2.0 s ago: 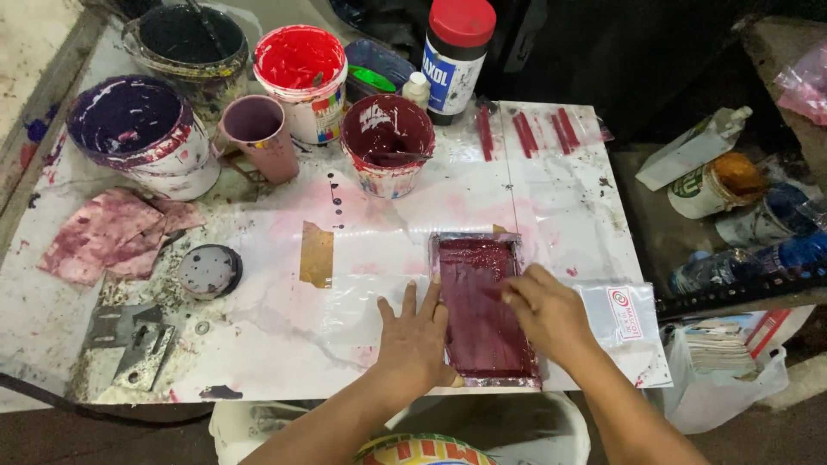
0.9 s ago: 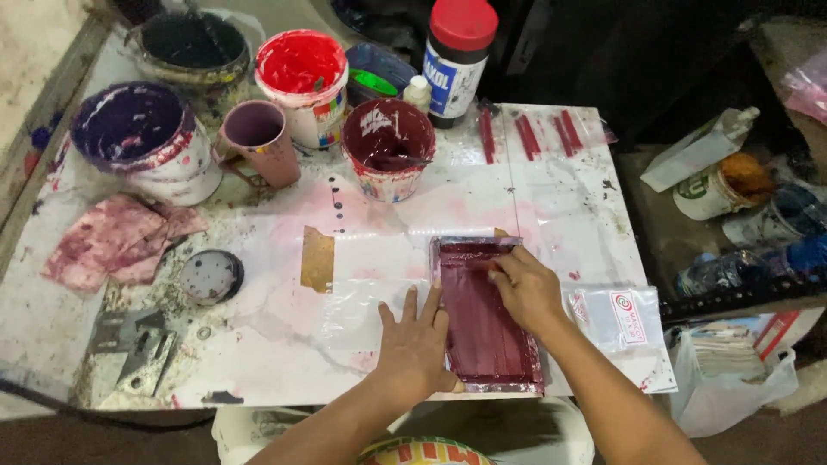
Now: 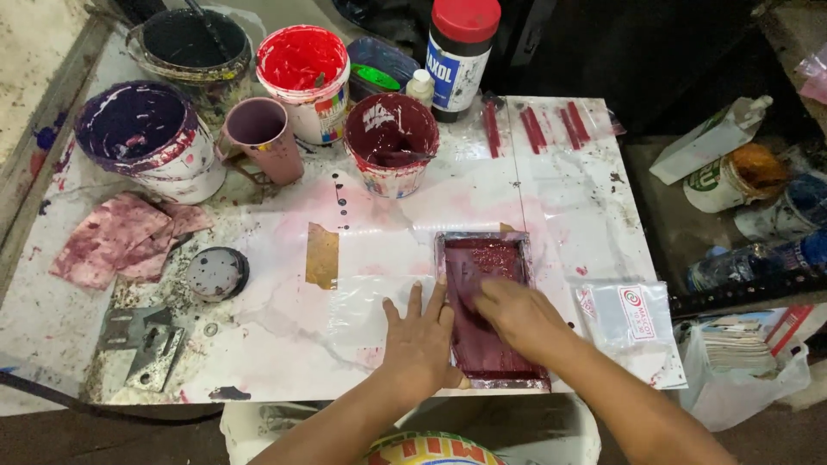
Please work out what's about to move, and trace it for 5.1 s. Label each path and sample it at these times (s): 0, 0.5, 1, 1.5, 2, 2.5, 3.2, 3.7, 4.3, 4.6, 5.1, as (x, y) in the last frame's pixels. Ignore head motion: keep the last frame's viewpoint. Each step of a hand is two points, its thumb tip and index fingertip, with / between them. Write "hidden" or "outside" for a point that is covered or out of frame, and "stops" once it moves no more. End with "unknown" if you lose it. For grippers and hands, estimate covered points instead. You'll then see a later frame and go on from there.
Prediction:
small ink-covered squeegee: (474, 300) (507, 344) (488, 262) (491, 259) (485, 258) (507, 345) (515, 370) (494, 267) (490, 272) (483, 257) (497, 371)
right hand: (485, 307)/(497, 313) (514, 348)/(505, 345) (498, 268)/(492, 260) (504, 266)/(502, 254) (494, 268)/(495, 269) (517, 344)/(519, 351) (523, 376)/(521, 370) (503, 275)/(501, 267) (501, 275)/(499, 271) (488, 262)/(490, 261) (503, 374)/(502, 374)

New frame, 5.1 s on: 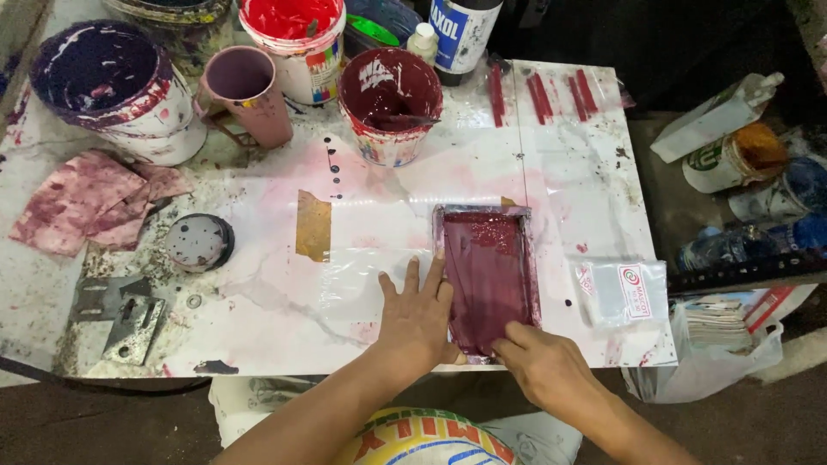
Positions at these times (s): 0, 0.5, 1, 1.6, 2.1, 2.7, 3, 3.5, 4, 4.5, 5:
small ink-covered squeegee: (494, 349) (481, 238) (499, 327) (490, 296) (500, 278) (496, 334) (500, 311) (490, 303) (497, 280) (489, 239) (485, 235)
right hand: (500, 352)/(499, 351) (490, 246)/(491, 243) (503, 331)/(505, 329) (498, 303)/(500, 303) (514, 279)/(510, 271) (517, 340)/(499, 328) (511, 314)/(505, 304) (497, 308)/(502, 315) (503, 287)/(503, 278) (498, 247)/(497, 243) (495, 238)/(493, 239)

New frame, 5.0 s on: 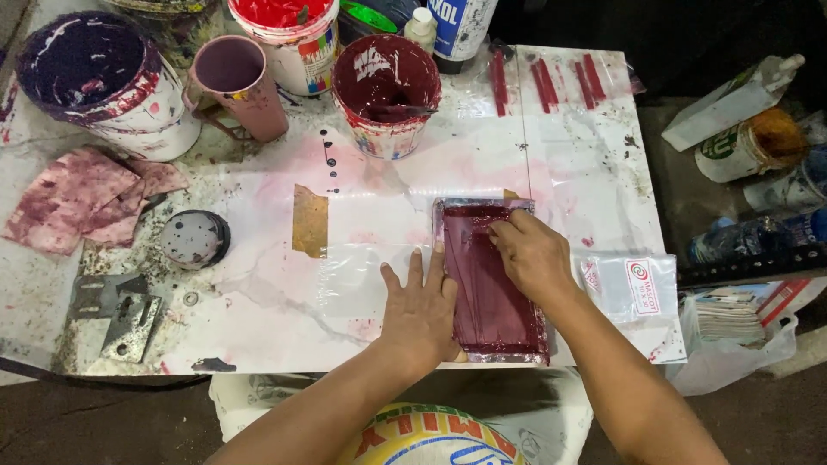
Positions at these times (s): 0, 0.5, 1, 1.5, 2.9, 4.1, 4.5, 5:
small ink-covered squeegee: (485, 229) (485, 270) (494, 338) (492, 274) (482, 215) (475, 219) (452, 214) (453, 214)
right hand: (495, 231)/(494, 232) (494, 279)/(495, 278) (506, 339)/(497, 333) (502, 280)/(500, 269) (493, 215)/(491, 212) (485, 225)/(488, 220) (461, 213)/(461, 217) (462, 213)/(464, 222)

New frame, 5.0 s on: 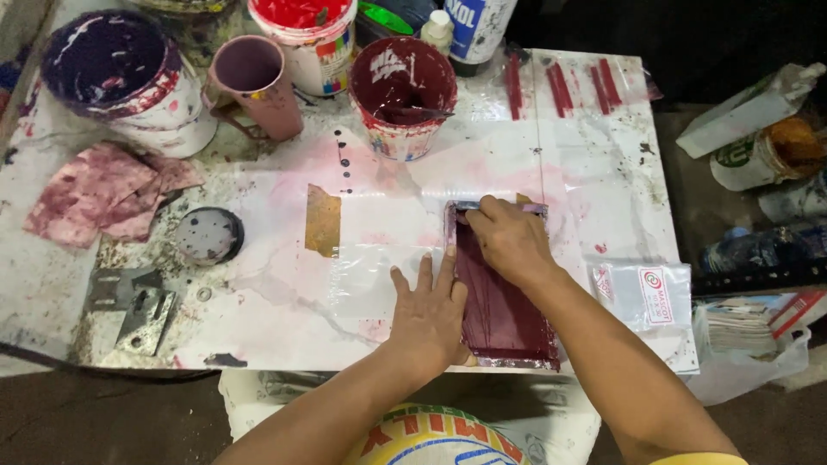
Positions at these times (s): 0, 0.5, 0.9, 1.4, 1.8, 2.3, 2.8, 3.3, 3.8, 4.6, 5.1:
small ink-covered squeegee: (465, 218) (479, 287) (502, 351) (492, 289) (517, 238) (508, 238) (509, 232) (501, 232) (506, 234) (510, 244) (472, 239)
right hand: (475, 217)/(476, 226) (488, 294)/(493, 297) (520, 354)/(505, 351) (501, 295)/(499, 290) (530, 245)/(530, 238) (522, 244)/(523, 238) (521, 239)/(518, 233) (508, 234)/(506, 231) (519, 240)/(517, 232) (520, 250)/(521, 244) (477, 242)/(480, 240)

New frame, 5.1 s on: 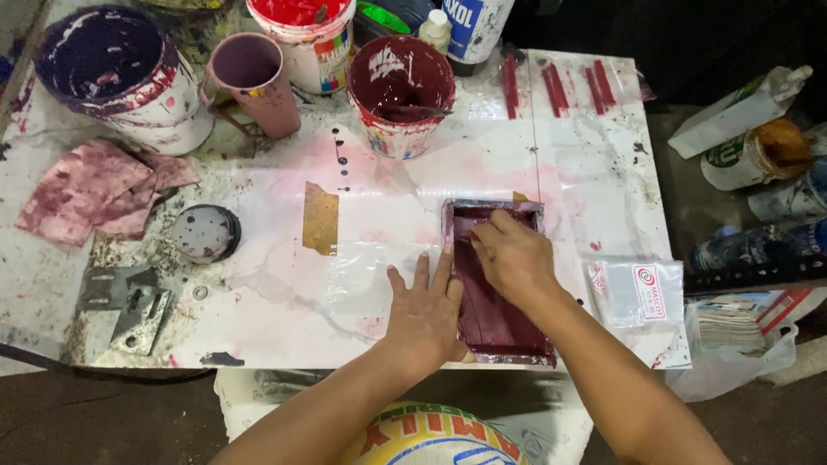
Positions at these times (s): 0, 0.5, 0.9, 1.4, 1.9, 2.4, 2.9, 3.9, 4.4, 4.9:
small ink-covered squeegee: (470, 236) (470, 307) (484, 337) (515, 248) (508, 249) (510, 250) (480, 224) (480, 326) (516, 247) (494, 240)
right hand: (475, 239)/(478, 238) (475, 310)/(476, 311) (492, 340)/(488, 339) (525, 251)/(521, 245) (520, 254)/(519, 253) (520, 257)/(522, 254) (483, 227)/(485, 223) (487, 327)/(487, 327) (523, 254)/(525, 247) (502, 247)/(505, 242)

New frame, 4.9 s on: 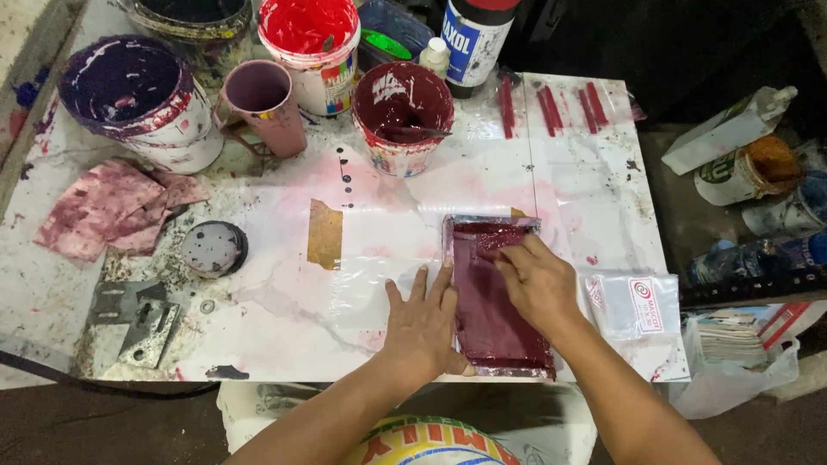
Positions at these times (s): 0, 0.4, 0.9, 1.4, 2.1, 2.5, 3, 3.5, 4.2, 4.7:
small ink-covered squeegee: (491, 254) (462, 235) (477, 355) (503, 262) (499, 281) (485, 254) (492, 335) (516, 293) (503, 238) (500, 247)
right hand: (499, 261)/(502, 256) (469, 235)/(471, 237) (483, 358)/(479, 356) (514, 270)/(513, 260) (507, 288)/(510, 281) (496, 259)/(495, 255) (508, 341)/(497, 332) (525, 300)/(523, 297) (517, 245)/(515, 242) (511, 252)/(510, 249)

